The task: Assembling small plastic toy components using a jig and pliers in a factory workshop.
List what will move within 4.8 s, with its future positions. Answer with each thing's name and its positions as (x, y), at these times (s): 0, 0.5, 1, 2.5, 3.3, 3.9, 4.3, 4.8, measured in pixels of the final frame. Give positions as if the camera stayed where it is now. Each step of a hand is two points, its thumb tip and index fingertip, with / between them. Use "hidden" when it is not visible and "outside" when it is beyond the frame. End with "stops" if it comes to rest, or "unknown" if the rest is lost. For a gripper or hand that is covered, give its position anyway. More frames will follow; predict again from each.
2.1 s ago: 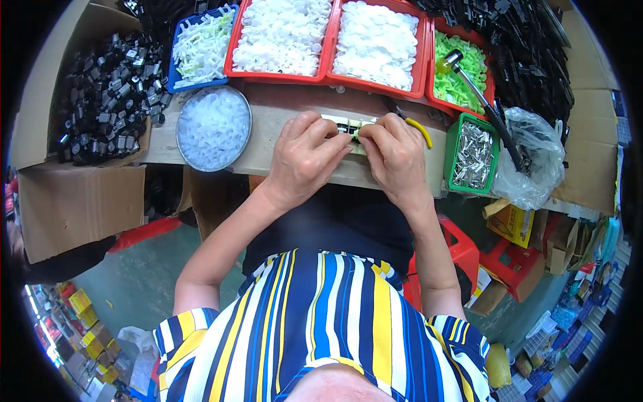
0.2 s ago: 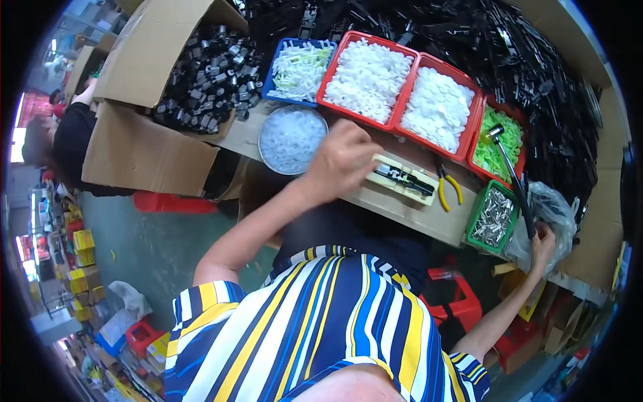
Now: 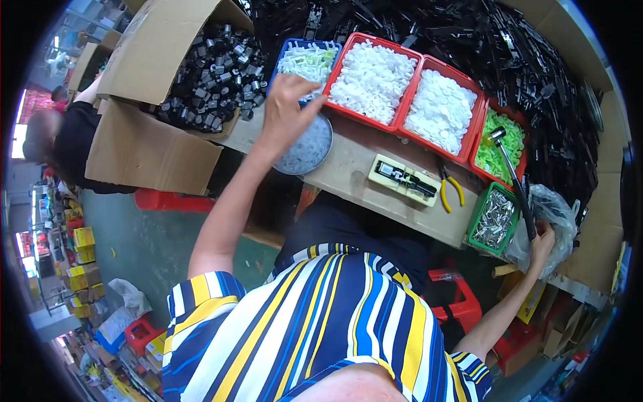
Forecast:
small gray cylindrical part: hidden hidden hidden (439, 185) (431, 190) (422, 188) (430, 187) (423, 185)
thin white plastic lever: hidden hidden (300, 63) (392, 172) (398, 174) (409, 176) stops
left hand: (322, 98)/(319, 89) (321, 62)/(310, 59) (306, 65)/(300, 59) (392, 181)/(392, 166) (409, 183)/(405, 180) (404, 179)/(404, 173) (400, 183)/(403, 168) (398, 183)/(402, 173)
right hand: (536, 225)/(539, 224) (537, 231)/(542, 227) (532, 226)/(534, 226) (445, 193)/(452, 183) (438, 202)/(445, 194) (427, 206)/(435, 194) (439, 204)/(446, 194) (432, 201)/(436, 192)

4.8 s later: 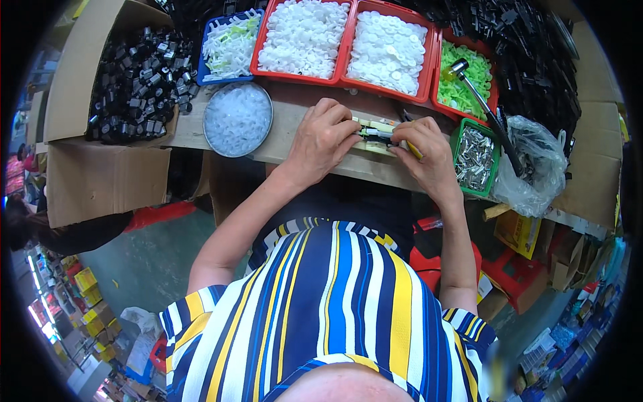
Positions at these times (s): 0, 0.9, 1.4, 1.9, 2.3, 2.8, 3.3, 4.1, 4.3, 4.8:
right hand: (397, 150)/(398, 139) (394, 150)/(390, 141) (393, 152)/(385, 138) (391, 150)/(390, 141) (395, 148)/(396, 137) (384, 144)/(385, 132) (375, 132)/(367, 120) (379, 134)/(367, 125) (380, 133)/(370, 122) (504, 71)/(508, 57)

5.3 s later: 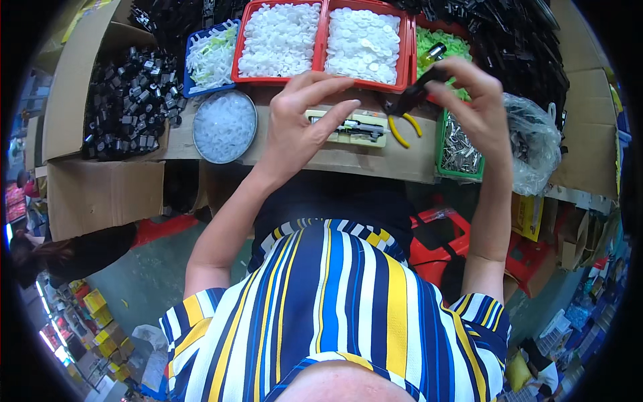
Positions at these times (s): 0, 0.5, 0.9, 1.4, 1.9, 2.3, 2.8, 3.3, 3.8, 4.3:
small hammer with black handle: (468, 91) (468, 91) (468, 91) (468, 91) (468, 91) (468, 91) (468, 91) (468, 91) (472, 90) (424, 154)
black plastic toy cover: (418, 90) (351, 128) (376, 104) (386, 120) (379, 129) (362, 117) (339, 126) (348, 126) (354, 127) (357, 126)
left hand: (353, 109)/(351, 85) (370, 105)/(376, 94) (353, 96)/(361, 92) (339, 121)/(340, 109) (339, 136)/(344, 125) (320, 126)/(322, 110) (299, 126)/(300, 115) (330, 136)/(334, 123) (341, 140)/(349, 125) (342, 139)/(351, 124)
right hand: (430, 86)/(428, 69) (388, 107)/(370, 77) (393, 119)/(393, 98) (391, 137)/(393, 117) (383, 143)/(387, 123) (382, 131)/(384, 109) (356, 139)/(354, 119) (373, 124)/(378, 92) (457, 79)/(462, 73) (416, 145)/(403, 122)

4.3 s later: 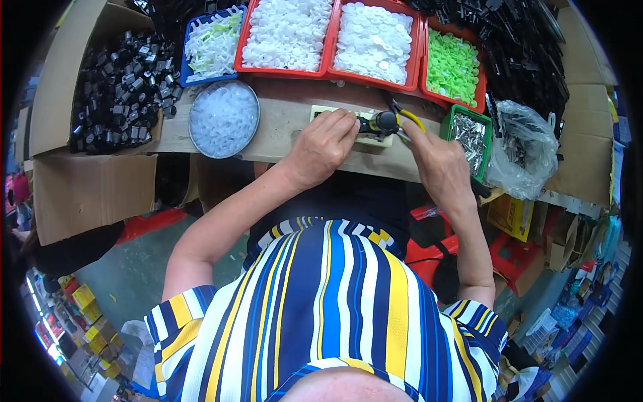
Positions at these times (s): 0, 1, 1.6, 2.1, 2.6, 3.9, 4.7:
small hammer with black handle: (430, 156) (428, 138) (408, 138) (418, 161) (437, 163) (475, 94) (475, 94)
yellow-handled pliers: (404, 115) (404, 115) (404, 115) (404, 115) (404, 115) (403, 121) (397, 147)
black plastic toy housing: (362, 125) (362, 125) (362, 125) (362, 125) (362, 125) (345, 121) (357, 128)
black plastic toy cover: (362, 124) (350, 122) (350, 122) (348, 122) (358, 122) (346, 120) (356, 128)
left hand: (345, 136)/(355, 121) (347, 155)/(359, 136) (348, 155)/(356, 141) (332, 148)/(341, 130) (353, 143)/(358, 122) (348, 133)/(349, 107) (366, 136)/(362, 126)
right hand: (420, 146)/(409, 123) (403, 127)/(394, 90) (388, 132)/(370, 100) (408, 152)/(395, 123) (432, 152)/(425, 137) (409, 139)/(411, 132) (405, 170)/(400, 150)

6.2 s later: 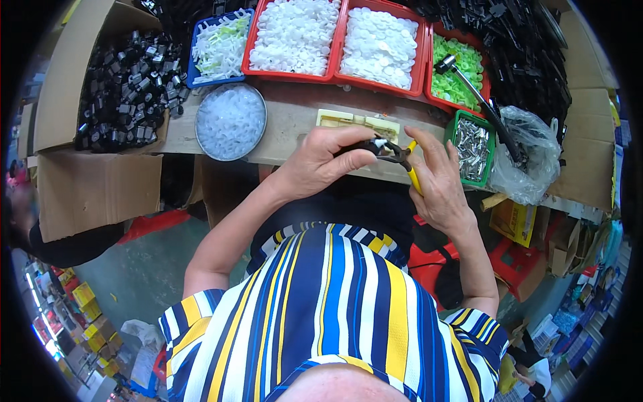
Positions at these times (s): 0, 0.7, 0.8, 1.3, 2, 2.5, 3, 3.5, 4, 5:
yellow-handled pliers: (404, 158) (412, 126) (410, 124) (403, 122) stops
black plastic toy housing: (360, 148) (259, 187) hidden hidden hidden hidden hidden hidden hidden hidden
black plastic toy cover: (360, 148) (259, 187) hidden hidden hidden hidden hidden hidden hidden hidden
small shiny gray cap: hidden hidden hidden hidden hidden hidden hidden hidden (197, 115) (343, 128)
left hand: (373, 156)/(376, 146) (269, 196)/(260, 187) (259, 197)/(251, 187) (346, 147)/(345, 139) (344, 151)/(344, 139) (183, 113)/(180, 110) (187, 109)/(178, 106) (178, 118)/(175, 110) (183, 119)/(187, 107) (333, 134)/(340, 117)
right hand: (416, 181)/(410, 159) (417, 149)/(418, 131) (417, 144)/(418, 128) (407, 81)/(405, 70) outside (387, 74)/(367, 56) (367, 141)/(362, 125) (372, 147)/(369, 141) (370, 138)/(368, 131) (350, 132)/(351, 119)

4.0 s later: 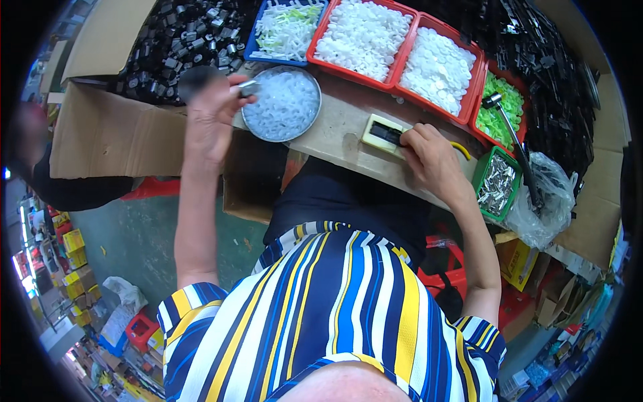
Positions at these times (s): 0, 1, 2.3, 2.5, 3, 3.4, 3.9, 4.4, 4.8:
black plastic toy housing: (390, 135) hidden (403, 137) (408, 143) stops
small shiny gray cap: (247, 88) (391, 137) (382, 131) (381, 131) (378, 131) (378, 131) (378, 131) hidden hidden
small white plastic gear: hidden hidden hidden hidden hidden hidden (410, 69) (429, 122) (425, 120)
small metal pin: hidden hidden hidden hidden hidden hidden (459, 138) (435, 131) (432, 130)
left hand: (233, 88)/(239, 77) (382, 141)/(392, 126) (374, 130)/(374, 121) (377, 129)/(377, 117) (388, 36)/(388, 29) (388, 32)/(390, 27) (409, 63)/(408, 63) (427, 120)/(426, 115) (423, 115)/(422, 116)
right hand: (410, 152)/(410, 145) (397, 143)/(400, 130) (402, 145)/(406, 130) (481, 163)/(486, 158) (500, 180)/(503, 179) (504, 180)/(507, 177) (465, 145)/(468, 140) (437, 141)/(443, 135) unknown

